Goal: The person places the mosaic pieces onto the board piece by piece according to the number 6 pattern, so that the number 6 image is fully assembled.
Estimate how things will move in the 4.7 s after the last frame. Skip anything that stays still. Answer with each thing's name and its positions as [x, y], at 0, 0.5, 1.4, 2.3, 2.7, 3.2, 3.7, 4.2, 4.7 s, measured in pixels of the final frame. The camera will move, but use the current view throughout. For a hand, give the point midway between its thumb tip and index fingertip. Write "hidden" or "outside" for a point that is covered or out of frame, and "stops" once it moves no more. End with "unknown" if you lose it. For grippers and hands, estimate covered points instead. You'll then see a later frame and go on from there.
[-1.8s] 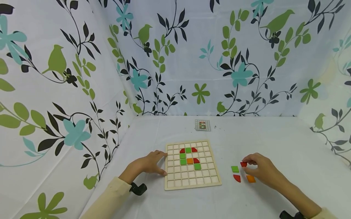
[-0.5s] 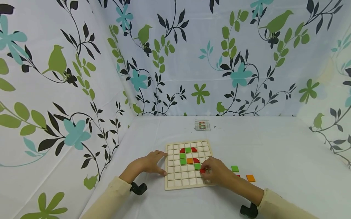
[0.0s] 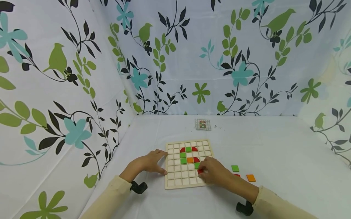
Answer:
right hand: [196, 174] [195, 175] [193, 174] [201, 168] [218, 163] [239, 163] [245, 172] [246, 177] [247, 177]

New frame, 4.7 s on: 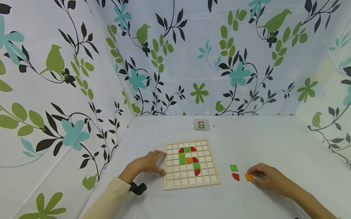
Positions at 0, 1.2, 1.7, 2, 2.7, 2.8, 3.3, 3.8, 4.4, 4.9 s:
orange square mosaic tile: [250, 177] [242, 169] [228, 162] [222, 160] [203, 166] [201, 166] [193, 171] [192, 172] stops
right hand: [245, 177] [239, 170] [225, 164] [219, 161] [200, 166] [198, 166] [190, 171] [189, 173] stops

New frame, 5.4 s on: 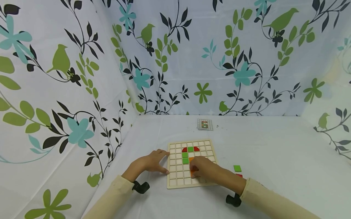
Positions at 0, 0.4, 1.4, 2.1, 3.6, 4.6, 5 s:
red quarter-circle mosaic tile: [240, 176] [240, 176] [240, 176] [240, 176] [238, 177] [204, 168] [194, 168]
right hand: [189, 175] [187, 174] [220, 161] [238, 176] [235, 178] [201, 169] [192, 170]

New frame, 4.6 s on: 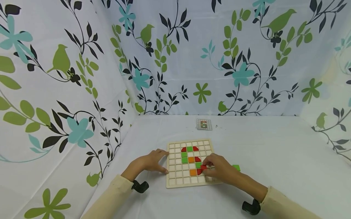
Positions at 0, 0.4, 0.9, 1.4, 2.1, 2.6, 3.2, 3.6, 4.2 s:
red quarter-circle mosaic tile: [203, 167] [194, 167] [187, 171] stops
right hand: [200, 169] [191, 169] [184, 173] [183, 174] [182, 174] [183, 174] [189, 160] [210, 150] [232, 158]

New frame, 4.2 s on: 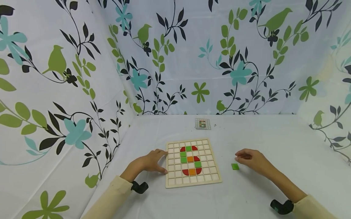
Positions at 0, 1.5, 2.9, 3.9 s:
green square mosaic tile: [235, 166] [235, 166] [222, 159] [192, 164]
right hand: [231, 157] [232, 166] [219, 159] [189, 164]

